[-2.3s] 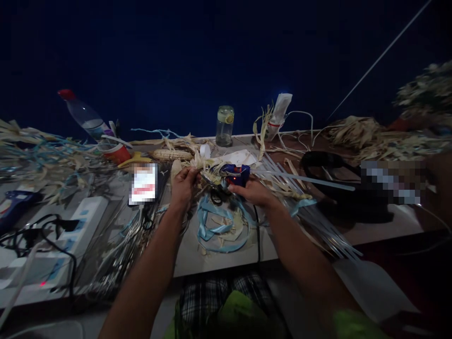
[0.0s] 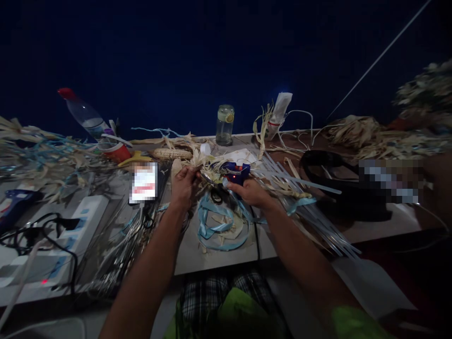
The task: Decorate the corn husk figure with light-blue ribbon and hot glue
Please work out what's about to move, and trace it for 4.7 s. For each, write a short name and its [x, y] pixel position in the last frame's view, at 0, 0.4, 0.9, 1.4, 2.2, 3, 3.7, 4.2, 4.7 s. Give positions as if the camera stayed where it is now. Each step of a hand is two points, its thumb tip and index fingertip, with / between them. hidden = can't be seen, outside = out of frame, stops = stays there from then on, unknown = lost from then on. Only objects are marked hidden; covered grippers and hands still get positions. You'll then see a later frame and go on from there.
blue hot glue gun: [238, 171] [238, 172] [244, 168] [246, 182] [252, 178] stops
corn husk figure: [196, 163] [193, 164] [195, 164] [197, 164] [207, 168] [213, 168] [211, 168] [205, 167] [203, 166]
left hand: [197, 165]/[196, 172] [195, 165]/[193, 171] [195, 165]/[194, 171] [197, 165]/[199, 170] [205, 171]/[205, 175] [211, 178]/[212, 173] [209, 173]/[204, 173] [204, 171]/[202, 173] [203, 170]/[204, 173]
right hand: [227, 186]/[230, 190] [229, 185]/[226, 182] [242, 166]/[240, 177] [249, 175]/[253, 185] [208, 173]/[210, 169] [213, 174]/[219, 167] [219, 170]/[219, 167] [215, 172]/[215, 171] [216, 168]/[214, 172]

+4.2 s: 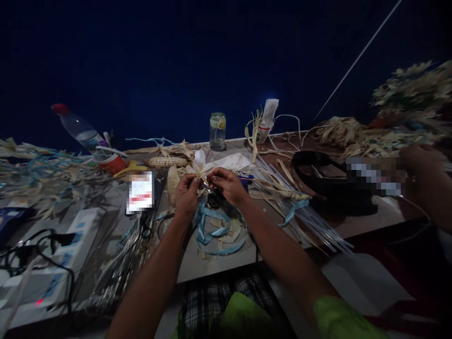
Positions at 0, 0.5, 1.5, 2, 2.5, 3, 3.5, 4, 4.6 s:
blue hot glue gun: [244, 182] [244, 182] [244, 182] [244, 182] [244, 182] [244, 182] [244, 182] [239, 186] [233, 178]
corn husk figure: [201, 173] [198, 173] [199, 172] [199, 171] [198, 171] [193, 171] [194, 169] [191, 173] [190, 170]
left hand: [200, 178]/[198, 179] [199, 176]/[200, 180] [202, 178]/[199, 177] [205, 181]/[198, 180] [200, 178]/[195, 179] [194, 175]/[189, 176] stops
right hand: [211, 178]/[210, 177] [211, 174]/[209, 178] [210, 177]/[209, 176] [208, 180]/[204, 179] [217, 175]/[215, 172] [212, 189]/[212, 191] [234, 178]/[235, 183] [235, 185]/[246, 186] [240, 176]/[233, 174]

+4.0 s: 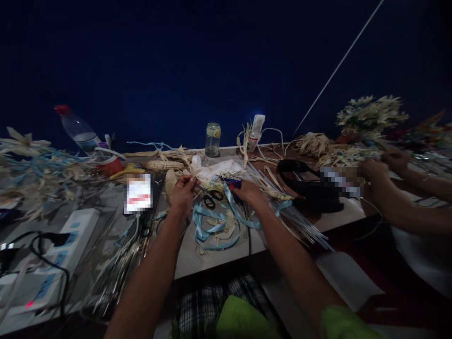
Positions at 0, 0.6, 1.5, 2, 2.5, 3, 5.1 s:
blue hot glue gun: [235, 185] [237, 170] [233, 177] [232, 177] [233, 176] [234, 175] hidden
right hand: [230, 187]/[239, 189] [237, 176]/[230, 175] [217, 189]/[214, 186] [218, 188]/[216, 187] [219, 187]/[218, 188] [221, 185]/[219, 187] unknown

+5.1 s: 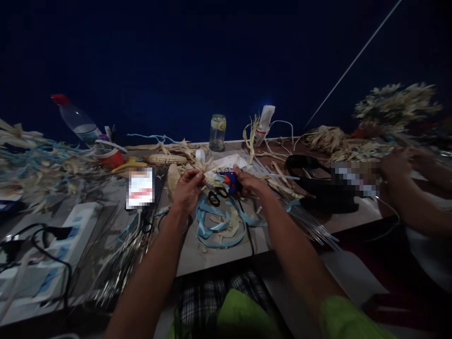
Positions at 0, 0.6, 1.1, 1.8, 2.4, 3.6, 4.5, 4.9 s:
corn husk figure: [200, 168] [204, 171] [206, 172] [209, 169] [207, 170] [199, 168] [194, 165] [194, 165]
left hand: [203, 175]/[197, 173] [205, 176]/[199, 174] [207, 176]/[204, 175] [214, 181]/[212, 179] [207, 177]/[204, 175] [201, 172]/[196, 173] [197, 171]/[192, 170] [198, 171]/[193, 170]

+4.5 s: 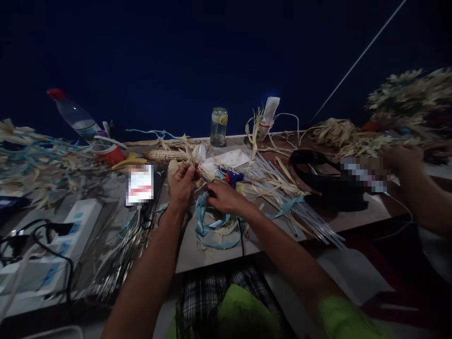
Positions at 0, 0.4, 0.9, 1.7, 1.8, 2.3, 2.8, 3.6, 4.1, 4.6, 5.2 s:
corn husk figure: [193, 161] [192, 161] [192, 160] [211, 166] [210, 166] [210, 166] [211, 166] [211, 167] [212, 167] [207, 166] [195, 165]
light-blue ribbon: [210, 220] [210, 221] [208, 213] [212, 211] [212, 210] [211, 211] [210, 211] [211, 211] [211, 211] [211, 211] [210, 207]
left hand: [195, 167]/[191, 167] [196, 167]/[192, 166] [196, 168]/[192, 167] [209, 175]/[206, 164] [210, 175]/[207, 166] [210, 174]/[205, 171] [208, 173]/[205, 170] [209, 173]/[205, 175] [213, 176]/[205, 174] [207, 171]/[202, 173] [198, 169]/[194, 170]
right hand: [207, 198]/[204, 192] [211, 201]/[207, 197] [212, 171]/[214, 174] [212, 172]/[211, 173] [213, 173]/[211, 173] [212, 173]/[211, 173] [211, 171]/[213, 174] [211, 173]/[213, 177] [212, 174]/[213, 178] [213, 173]/[211, 172] [237, 174]/[239, 180]

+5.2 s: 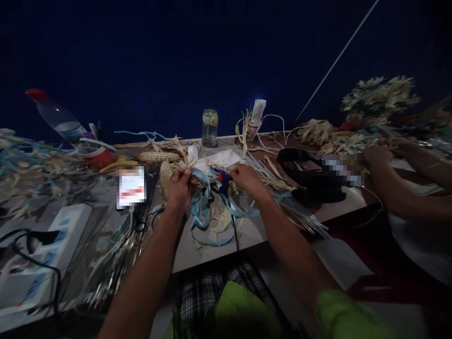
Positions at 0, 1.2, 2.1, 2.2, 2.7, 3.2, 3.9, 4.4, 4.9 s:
blue hot glue gun: [224, 179] [235, 170] [230, 166] [230, 168] [224, 173] [222, 175] [222, 174] [224, 173] [232, 170]
right hand: [229, 173]/[231, 179] [237, 166]/[232, 167] [223, 173]/[221, 171] [221, 176]/[218, 174] [216, 183]/[214, 182] [214, 184]/[213, 185] [214, 183]/[211, 181] [215, 183]/[213, 180] [223, 173]/[218, 175]

